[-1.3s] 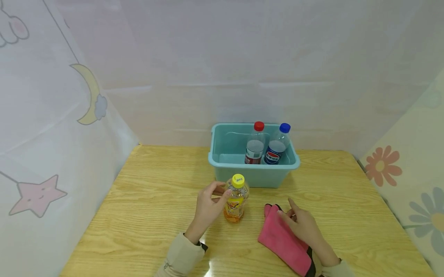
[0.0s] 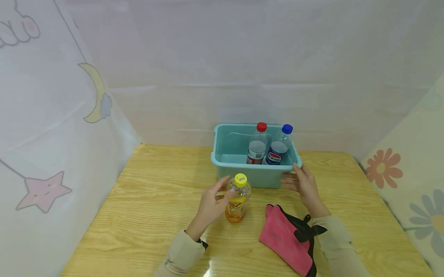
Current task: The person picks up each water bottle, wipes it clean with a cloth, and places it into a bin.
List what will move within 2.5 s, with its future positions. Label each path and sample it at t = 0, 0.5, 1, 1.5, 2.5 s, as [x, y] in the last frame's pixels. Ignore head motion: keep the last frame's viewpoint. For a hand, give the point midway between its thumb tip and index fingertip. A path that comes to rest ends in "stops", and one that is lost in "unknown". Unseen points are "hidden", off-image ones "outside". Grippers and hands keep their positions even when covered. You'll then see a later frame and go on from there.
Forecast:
yellow-capped plastic drink bottle: [237, 199] [239, 199] [240, 192] [240, 175] [237, 131]
left hand: [237, 184] [243, 190] [245, 182] [242, 166] [231, 116]

